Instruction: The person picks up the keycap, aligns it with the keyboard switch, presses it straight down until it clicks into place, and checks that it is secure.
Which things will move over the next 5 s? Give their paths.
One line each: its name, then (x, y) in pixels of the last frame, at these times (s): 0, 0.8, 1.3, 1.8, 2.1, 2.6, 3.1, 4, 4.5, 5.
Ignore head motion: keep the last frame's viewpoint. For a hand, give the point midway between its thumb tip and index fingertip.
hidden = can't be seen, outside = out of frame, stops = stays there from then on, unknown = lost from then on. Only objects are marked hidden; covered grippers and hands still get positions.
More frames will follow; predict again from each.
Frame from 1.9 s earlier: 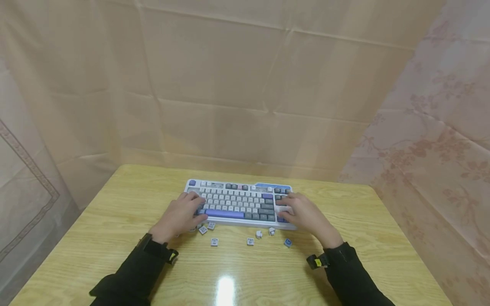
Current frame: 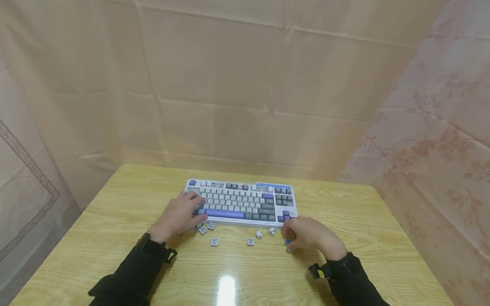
blue keycap: (288, 242) (285, 238) (281, 234) (278, 235) stops
right hand: (286, 244) (283, 239) (279, 235) (277, 233) (274, 233) (275, 229) (273, 237) stops

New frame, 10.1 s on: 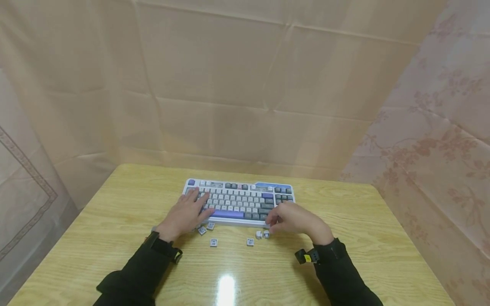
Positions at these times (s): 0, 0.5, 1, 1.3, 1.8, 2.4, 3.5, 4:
right hand: (268, 230) (265, 235) (263, 238) (263, 237) (262, 240) (263, 241) (260, 237) unknown

